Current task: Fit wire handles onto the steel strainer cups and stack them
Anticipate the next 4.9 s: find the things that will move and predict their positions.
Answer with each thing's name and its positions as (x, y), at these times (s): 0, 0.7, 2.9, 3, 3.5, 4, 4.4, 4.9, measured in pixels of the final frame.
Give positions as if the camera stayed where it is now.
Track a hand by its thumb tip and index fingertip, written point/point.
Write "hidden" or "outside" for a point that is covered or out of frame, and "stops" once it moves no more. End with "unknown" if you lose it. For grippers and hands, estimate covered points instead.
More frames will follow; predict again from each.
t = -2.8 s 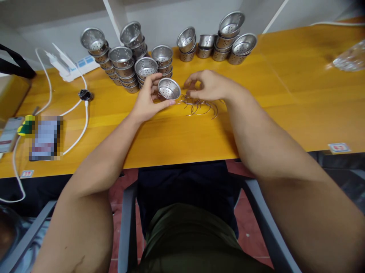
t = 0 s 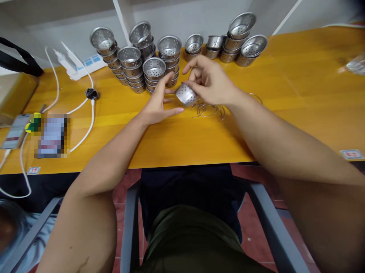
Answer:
perforated steel strainer cup: (186, 94) (181, 92) hidden (154, 62) stops
perforated steel strainer cup: (194, 43) (194, 43) (194, 43) (194, 43) (194, 44) (193, 60) (194, 69) (178, 68)
perforated steel strainer cup: (191, 56) (191, 56) (191, 56) (191, 56) (191, 57) (190, 72) (190, 82) (192, 80)
left hand: (184, 113)/(176, 76) (181, 106)/(182, 83) unknown
right hand: (175, 84)/(185, 78) (173, 82)/(182, 84) (182, 94)/(187, 92) (186, 89)/(189, 85) (197, 64)/(196, 51) (195, 75)/(196, 71) (190, 83)/(195, 82) (169, 79)/(180, 83)

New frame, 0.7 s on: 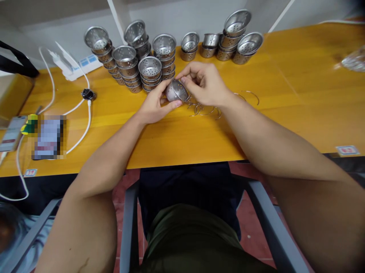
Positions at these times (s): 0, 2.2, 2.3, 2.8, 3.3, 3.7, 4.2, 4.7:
perforated steel strainer cup: (177, 91) hidden (150, 62) stops
perforated steel strainer cup: (190, 42) (190, 42) (190, 42) (190, 43) (190, 58) (190, 68) (172, 67) (171, 81)
perforated steel strainer cup: (189, 55) (189, 55) (189, 55) (188, 56) (187, 71) (187, 81) (188, 79) (190, 75)
right hand: (169, 81)/(178, 83) (180, 93)/(184, 91) (183, 88)/(186, 84) (193, 63)/(193, 50) (192, 73)/(193, 70) (187, 82)/(192, 81) (164, 78)/(176, 82) (164, 98)/(173, 94)

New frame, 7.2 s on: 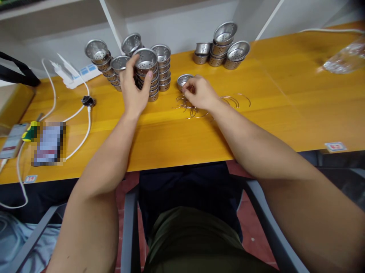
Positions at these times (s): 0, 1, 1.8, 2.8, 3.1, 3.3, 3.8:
perforated steel strainer cup: (183, 82) (173, 88) (167, 95) (158, 81) (98, 51) (104, 52) (117, 55)
curved wire handle: hidden (173, 90) (168, 96) hidden hidden hidden hidden
left hand: (145, 77)/(141, 60) (178, 112)/(171, 77) (176, 112)/(171, 82) (160, 103)/(149, 69) (110, 72)/(85, 46) (110, 74)/(92, 54) (144, 75)/(131, 45)
right hand: (177, 93)/(183, 93) (166, 99)/(175, 95) (167, 106)/(175, 101) (176, 92)/(191, 89) (179, 96)/(186, 95) (178, 97)/(185, 97) (176, 100)/(183, 100)

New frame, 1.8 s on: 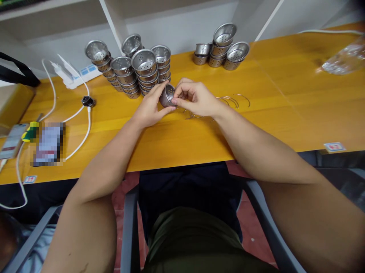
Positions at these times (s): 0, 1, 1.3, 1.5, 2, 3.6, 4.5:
perforated steel strainer cup: (167, 96) (158, 82) (98, 52) (104, 53) (118, 56) (120, 58) (120, 58)
perforated steel strainer cup: (238, 52) (238, 52) (238, 52) (238, 52) (238, 52) (238, 52) (209, 53)
perforated steel strainer cup: (231, 64) (231, 64) (231, 64) (231, 64) (231, 64) (231, 64) (198, 69)
left hand: (176, 113)/(171, 83) (160, 103)/(149, 69) (110, 72)/(86, 47) (110, 74)/(93, 54) (144, 75)/(131, 45) (167, 100)/(169, 99) (168, 104)/(170, 97)
right hand: (167, 106)/(175, 102) (177, 93)/(191, 90) (179, 97)/(186, 95) (178, 98)/(185, 97) (176, 101)/(184, 101) (233, 70)/(236, 57) (198, 72)/(206, 71)

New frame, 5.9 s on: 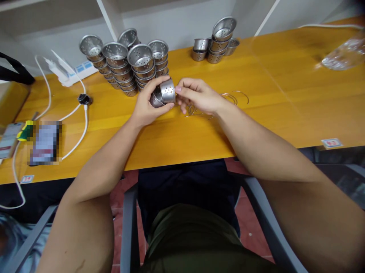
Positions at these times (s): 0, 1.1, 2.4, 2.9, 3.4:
perforated steel strainer cup: (167, 91) (167, 88) (155, 41) stops
perforated steel strainer cup: (157, 99) (155, 97) (161, 95) (162, 95) (168, 100)
left hand: (176, 106)/(168, 80) (167, 108)/(162, 78) (171, 112)/(161, 85) (172, 111)/(161, 83) (177, 117)/(168, 89)
right hand: (169, 88)/(180, 96) (178, 102)/(185, 95) (147, 58)/(157, 60) (161, 81)/(166, 74) (166, 96)/(167, 85)

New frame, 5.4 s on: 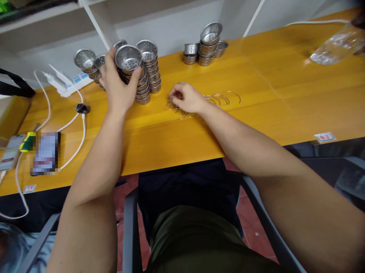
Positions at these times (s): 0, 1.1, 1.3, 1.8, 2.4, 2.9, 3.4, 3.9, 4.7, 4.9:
nested steel strainer cups: (211, 34) (211, 34) (209, 36) (215, 22) (158, 96) (162, 95) (165, 98) (164, 95) (168, 98) (168, 97)
left hand: (138, 73)/(124, 51) (163, 106)/(165, 107) (165, 108)/(166, 109) (166, 108)/(167, 101) (176, 107)/(163, 83) (170, 106)/(163, 85) (172, 111)/(163, 87) (171, 109)/(160, 85) (175, 113)/(163, 89) (175, 113)/(163, 90)

